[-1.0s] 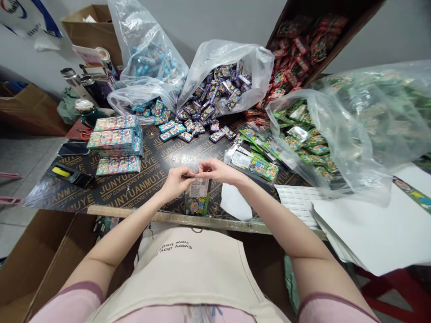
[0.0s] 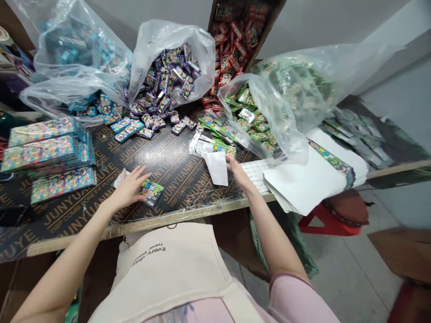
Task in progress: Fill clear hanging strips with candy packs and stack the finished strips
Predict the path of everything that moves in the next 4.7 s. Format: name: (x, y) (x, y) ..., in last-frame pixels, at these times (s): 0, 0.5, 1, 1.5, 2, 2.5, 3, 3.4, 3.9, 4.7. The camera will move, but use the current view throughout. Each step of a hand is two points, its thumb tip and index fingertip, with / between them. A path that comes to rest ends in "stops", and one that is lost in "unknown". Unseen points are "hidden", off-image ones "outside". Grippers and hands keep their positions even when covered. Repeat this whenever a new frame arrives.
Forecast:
clear hanging strip with green header: (140, 187) (139, 185) (139, 185) (139, 185) (139, 185) (139, 185) (139, 185) (139, 185) (144, 184) (156, 195)
white sticker backing sheet: (217, 167) (203, 180) (205, 184) stops
left hand: (148, 192)/(150, 176) (189, 187)/(195, 179) (202, 189)/(203, 170) (202, 189)/(204, 170) unknown
right hand: (228, 159)/(219, 157) (220, 164)/(218, 165) (210, 169)/(209, 167) (211, 167)/(209, 168) (212, 168)/(210, 167) (211, 168)/(210, 167) (212, 167)/(210, 170) (219, 162)/(219, 164) (183, 165)/(187, 158) (164, 174)/(168, 163)

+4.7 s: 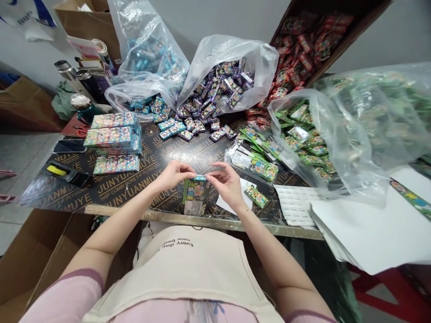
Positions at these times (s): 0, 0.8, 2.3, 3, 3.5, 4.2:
clear hanging strip with green header: (195, 194) (197, 195) (199, 193) (195, 194) (195, 192) (114, 163)
white sticker backing sheet: (234, 197) (234, 197) (234, 197) (234, 197) (234, 197) (237, 178)
left hand: (198, 177)/(196, 178) (194, 179)/(196, 174) (199, 179)/(202, 180) (198, 180)/(196, 180) (202, 186)/(197, 178) (131, 173)/(130, 165)
right hand: (206, 176)/(211, 166) (211, 171)/(218, 165) (222, 167)/(225, 168) (201, 177)/(197, 165) (202, 171)/(200, 168) (240, 165)/(241, 160)

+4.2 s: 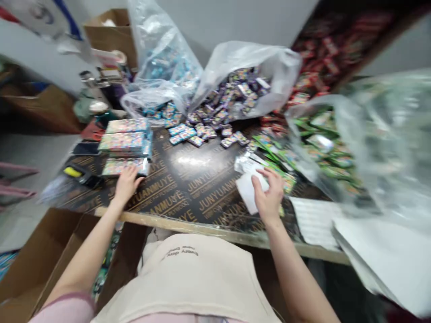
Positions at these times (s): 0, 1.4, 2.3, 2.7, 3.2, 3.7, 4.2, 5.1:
clear hanging strip with green header: hidden (271, 160) (201, 200) (197, 193) (196, 185) (203, 198) (203, 204) (189, 181)
left hand: (142, 177)/(141, 169) (229, 171)/(234, 176) (205, 196)/(214, 191) (198, 184)/(204, 189) (194, 178)/(190, 187) (195, 174)/(201, 177) (203, 189)/(203, 186) (170, 172)/(169, 171)
right hand: (255, 176)/(256, 170) (272, 149)/(265, 152) (210, 190)/(215, 182) (211, 175)/(218, 159) (202, 195)/(198, 185) (219, 178)/(211, 177) (216, 186)/(213, 182) (191, 162)/(194, 144)

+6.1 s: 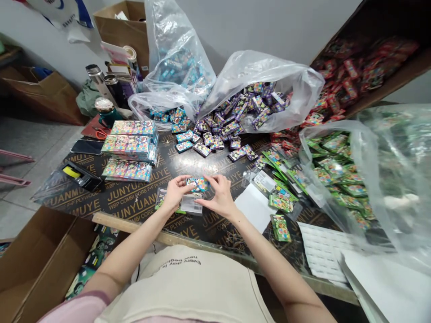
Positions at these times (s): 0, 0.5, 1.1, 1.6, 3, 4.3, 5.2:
blue candy pack: (196, 184) (211, 200) (210, 202) hidden hidden hidden hidden
purple candy pack: (236, 154) (236, 154) (236, 154) (237, 156) (208, 203) hidden hidden
purple candy pack: (250, 153) (250, 153) (250, 153) (254, 152) (233, 172) stops
left hand: (196, 186)/(191, 178) (199, 209)/(198, 185) (190, 212)/(197, 183) (191, 212)/(195, 183) (187, 211)/(195, 183) (194, 208)/(199, 186) (194, 207)/(199, 190)
right hand: (195, 200)/(202, 178) (208, 212)/(211, 189) (206, 215)/(213, 186) (231, 158)/(240, 146) (208, 215)/(207, 187) (258, 157)/(258, 153) (244, 153)/(243, 143)

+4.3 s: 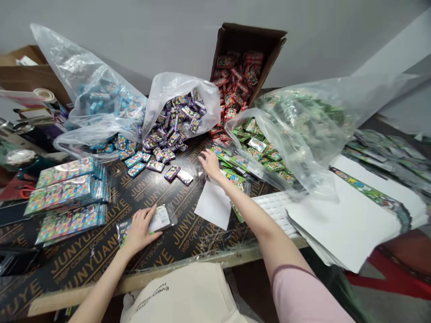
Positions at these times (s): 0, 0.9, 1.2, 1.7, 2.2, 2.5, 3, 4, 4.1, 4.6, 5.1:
clear hanging strip with green header: (146, 223) (148, 224) (148, 225) (144, 225) (140, 226) (147, 230) (149, 236) (148, 236) (149, 235) (162, 229) (170, 244)
red candy pack: hidden (192, 162) (187, 169) (173, 181) stops
red candy pack: hidden hidden (190, 158) (175, 164) (171, 205) (174, 225) hidden hidden hidden hidden hidden
green candy pack: hidden (229, 188) (229, 188) hidden hidden hidden (228, 188) (187, 218) (184, 219) hidden hidden
left hand: (159, 229)/(156, 205) (160, 228)/(159, 208) (159, 229)/(158, 208) (160, 230)/(158, 209) (159, 230)/(152, 199) (162, 238)/(156, 206) (165, 242)/(162, 211) (164, 250)/(160, 213) (160, 249)/(158, 213) (167, 229)/(153, 206) (161, 219)/(162, 214)
right hand: (200, 157)/(200, 154) (190, 157)/(187, 148) (190, 165)/(189, 150) (172, 168)/(180, 153) (171, 215)/(164, 189) (174, 238)/(162, 212) (221, 197)/(219, 181) (190, 232)/(184, 209) (188, 234)/(182, 211) (179, 216)/(183, 193) (180, 211)/(181, 200)

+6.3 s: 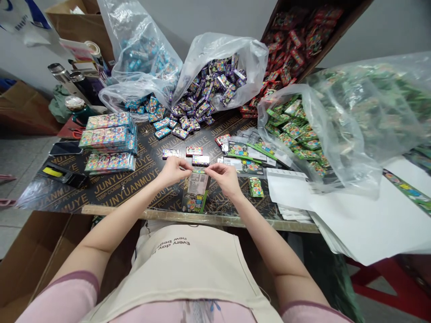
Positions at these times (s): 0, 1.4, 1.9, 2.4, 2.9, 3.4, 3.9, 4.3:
white sticker backing sheet: (288, 188) (206, 184) (200, 190) (197, 183) (196, 187) (199, 189) (203, 200) (199, 199)
clear hanging strip with green header: (196, 191) (177, 184) stops
right hand: (205, 169)/(206, 170) (205, 199)/(201, 199) (211, 199)/(220, 185) (212, 187)/(215, 173) (206, 186)/(207, 183) (217, 175)/(219, 168) (202, 180)/(199, 179) (202, 183)/(201, 185)

